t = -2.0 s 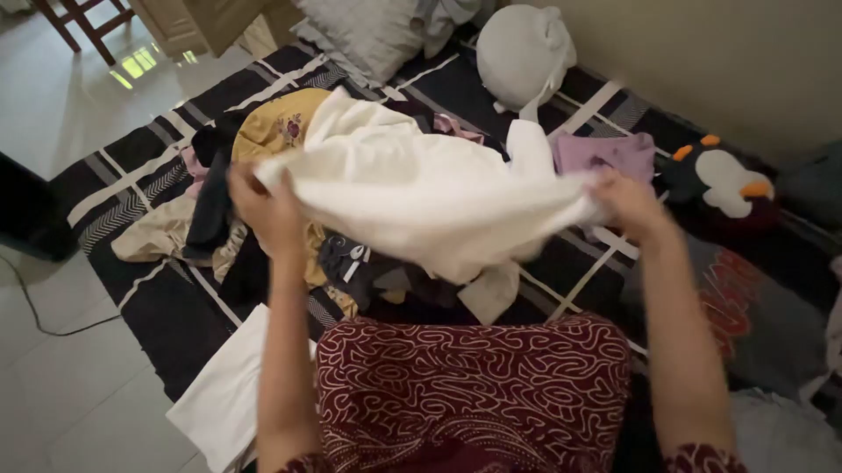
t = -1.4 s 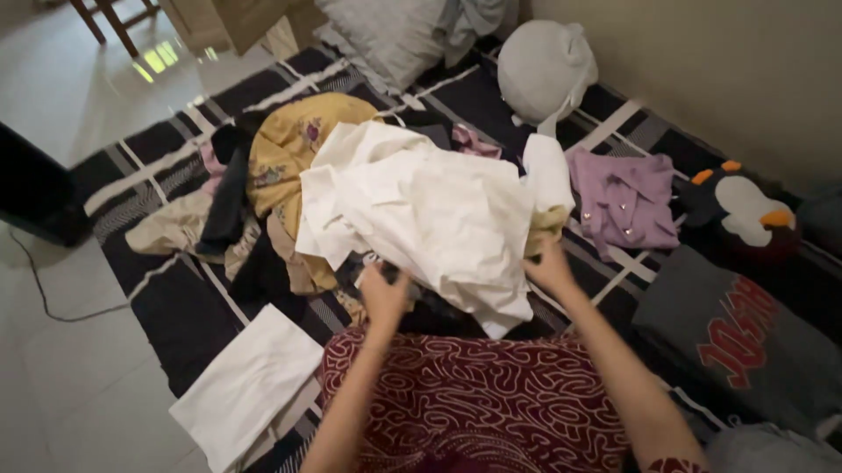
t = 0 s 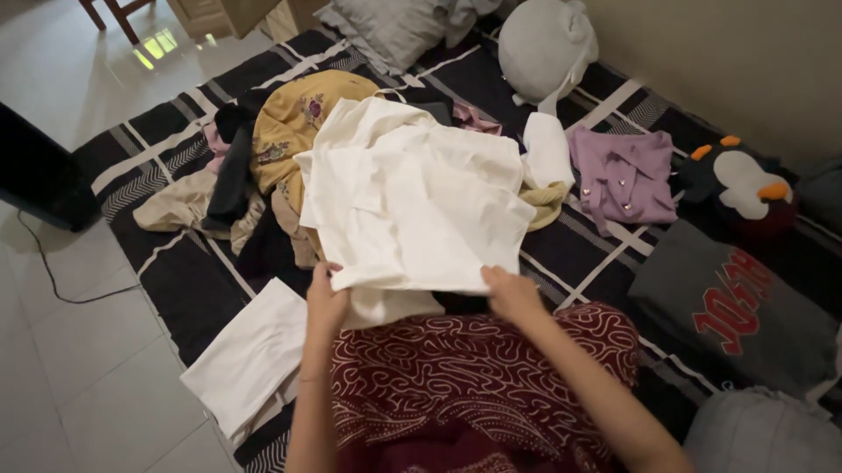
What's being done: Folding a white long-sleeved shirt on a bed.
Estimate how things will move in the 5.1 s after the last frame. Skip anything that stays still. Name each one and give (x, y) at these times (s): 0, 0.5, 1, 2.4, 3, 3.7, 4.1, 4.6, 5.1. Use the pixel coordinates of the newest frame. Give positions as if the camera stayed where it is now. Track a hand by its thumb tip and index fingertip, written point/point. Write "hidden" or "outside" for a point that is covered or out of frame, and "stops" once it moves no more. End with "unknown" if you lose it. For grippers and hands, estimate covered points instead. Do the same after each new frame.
white long-sleeved shirt: (414, 210) (415, 212) (414, 211) (419, 210) (427, 197) (427, 207) (428, 192) (427, 163) outside
left hand: (343, 276)/(337, 268) (288, 305)/(286, 290) (292, 194)/(291, 155) (340, 249)/(330, 240) (339, 215)/(330, 216) (338, 264)/(336, 270) (314, 211)/(315, 217) (318, 136)/(303, 111) outside
right hand: (498, 288)/(489, 279) (526, 300)/(515, 289) (531, 233)/(528, 219) (517, 245)/(512, 244) (571, 202)/(566, 199) (576, 226)/(571, 225) (590, 192)/(587, 192) (572, 89)/(570, 91) unknown

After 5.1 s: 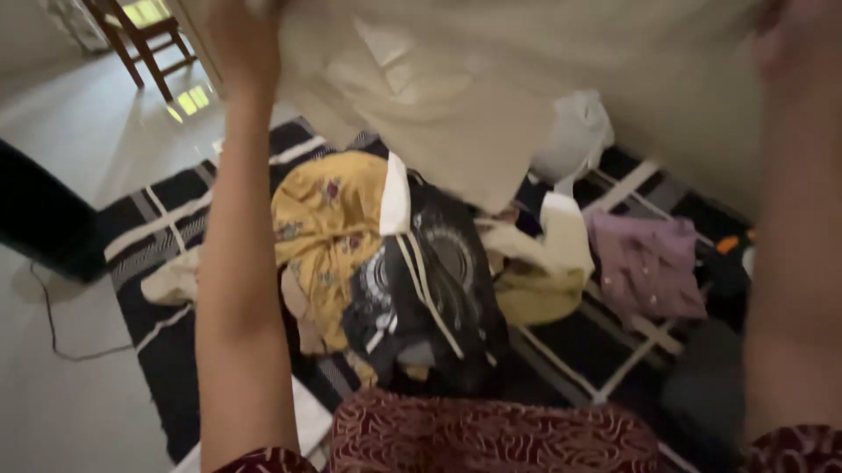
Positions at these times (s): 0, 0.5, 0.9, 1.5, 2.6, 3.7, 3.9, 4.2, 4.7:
white long-sleeved shirt: (487, 72) (433, 262) (457, 191) (435, 251) (435, 261) (435, 266) (429, 271) (424, 266) (433, 259)
left hand: (275, 8)/(255, 0) (325, 308)/(322, 297) (307, 224)/(308, 223) (347, 319)/(334, 308) (322, 328)/(316, 326) (343, 318)/(335, 327) (358, 306)/(346, 313) (371, 288)/(362, 298) (367, 285)/(364, 288)

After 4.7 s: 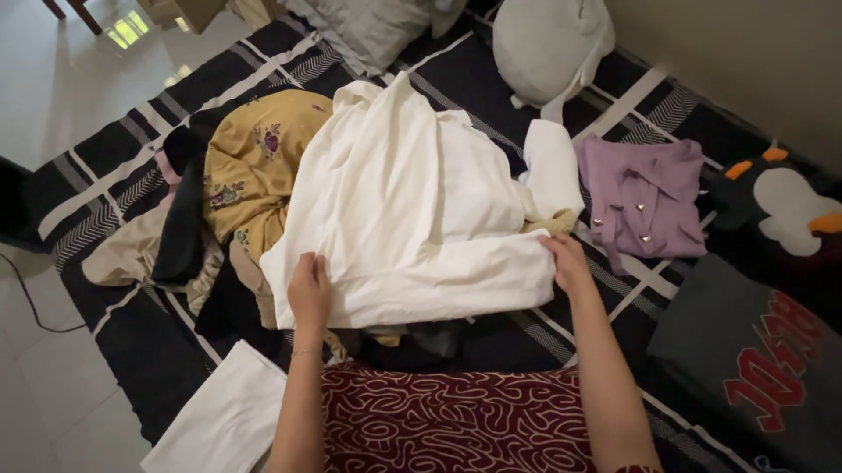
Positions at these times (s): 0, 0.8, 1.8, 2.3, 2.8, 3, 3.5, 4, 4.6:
white long-sleeved shirt: (401, 213) (402, 212) (392, 208) (396, 208) (389, 199) (389, 196) (388, 194) (387, 176) (399, 174)
left hand: (320, 257)/(319, 259) (322, 256)/(317, 255) (512, 240)/(508, 239) (513, 233)/(509, 229) (505, 221)/(496, 221) (505, 220)/(496, 219) (360, 248)/(347, 228) (319, 255)/(301, 242) (336, 256)/(320, 242)
right hand: (539, 237)/(535, 235) (537, 239)/(534, 238) (521, 250)/(525, 243) (519, 243)/(520, 245) (514, 283)/(516, 282) (510, 279)/(514, 280) (530, 255)/(541, 236) (511, 254)/(514, 238) (496, 231)/(495, 216)

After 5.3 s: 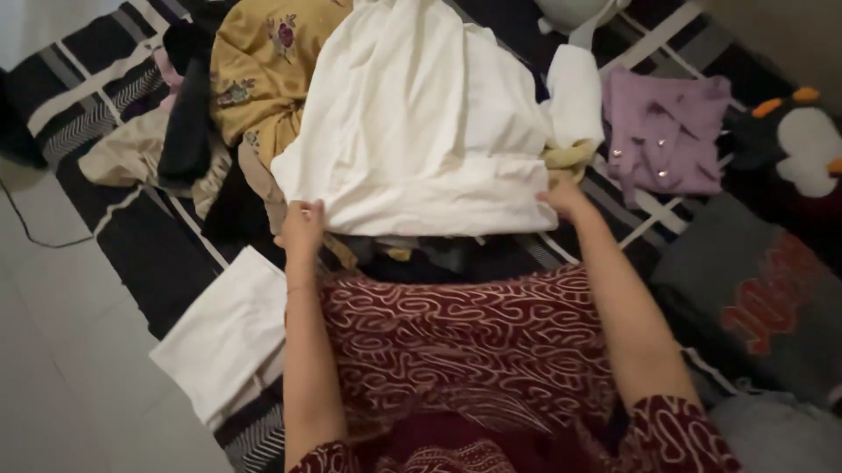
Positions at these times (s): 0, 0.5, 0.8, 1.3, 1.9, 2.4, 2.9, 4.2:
white long-sleeved shirt: (418, 129) (419, 139) (425, 139) (430, 136) (424, 155) (425, 150) (431, 150) (419, 150)
left hand: (321, 200)/(311, 209) (308, 208)/(301, 214) (310, 207)/(301, 216) (313, 208)/(297, 207) (313, 215)/(309, 232) (302, 224)/(314, 218) (320, 224)/(320, 213) (322, 227)/(318, 236)
right hand: (533, 197)/(538, 181) (540, 212)/(541, 213) (552, 215)/(548, 203) (559, 223)/(556, 210) (520, 190)/(526, 187) (472, 200)/(467, 185) (363, 201)/(352, 180) (460, 175)/(468, 168)

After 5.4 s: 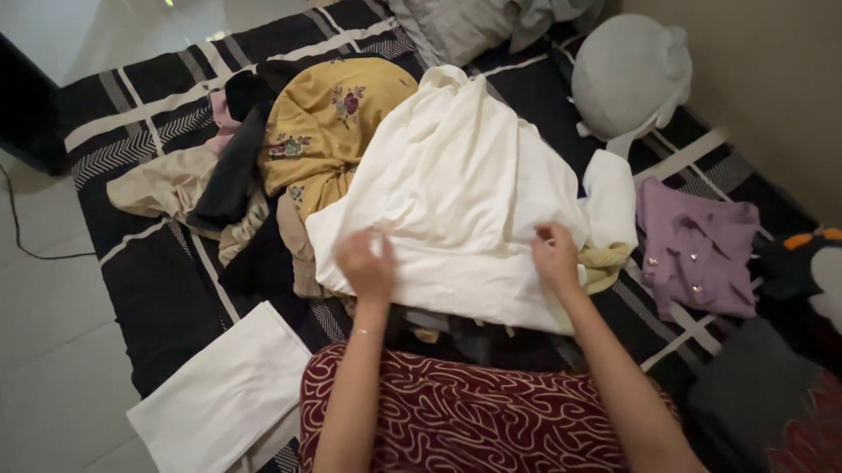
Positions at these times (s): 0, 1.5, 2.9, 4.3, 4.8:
white long-sleeved shirt: (450, 204) (446, 210) (454, 221) (475, 200) (477, 199)
left hand: (386, 236)/(377, 232) (449, 277)/(455, 247) (474, 279)/(471, 260) (377, 262)/(377, 277) (377, 258)/(378, 267)
right hand: (532, 236)/(535, 228) (662, 109)/(651, 96) (738, 274)/(702, 268) (517, 214)/(526, 222) (502, 295)/(514, 293)

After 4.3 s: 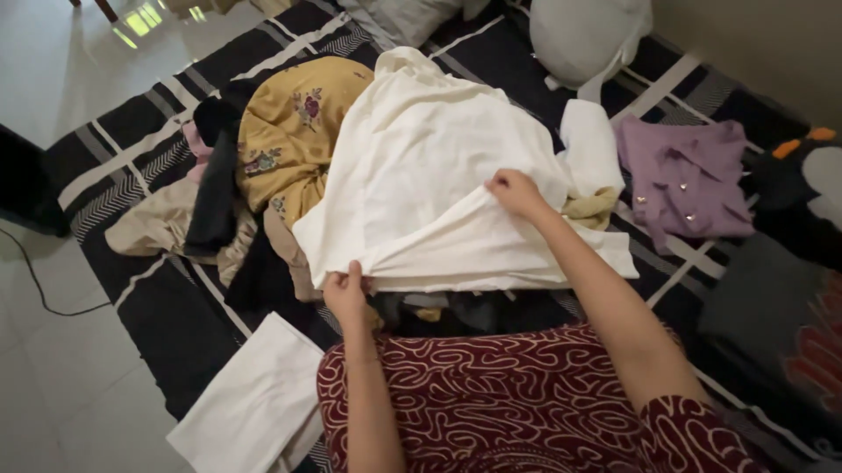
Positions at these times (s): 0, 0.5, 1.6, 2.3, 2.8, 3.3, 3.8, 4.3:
left hand: (354, 261)/(357, 276) (351, 258)/(354, 266) (398, 261)/(400, 252) (415, 273)/(407, 254) (380, 265)/(384, 262) (373, 268)/(377, 255) (370, 273)/(371, 271) (308, 262)/(319, 270)
right hand: (485, 187)/(497, 193) (479, 272)/(489, 269) (483, 270)/(483, 265) (479, 269)/(479, 262) (480, 275)/(480, 270) (483, 281)/(477, 272) (491, 276)/(485, 271) (479, 282)/(482, 260)

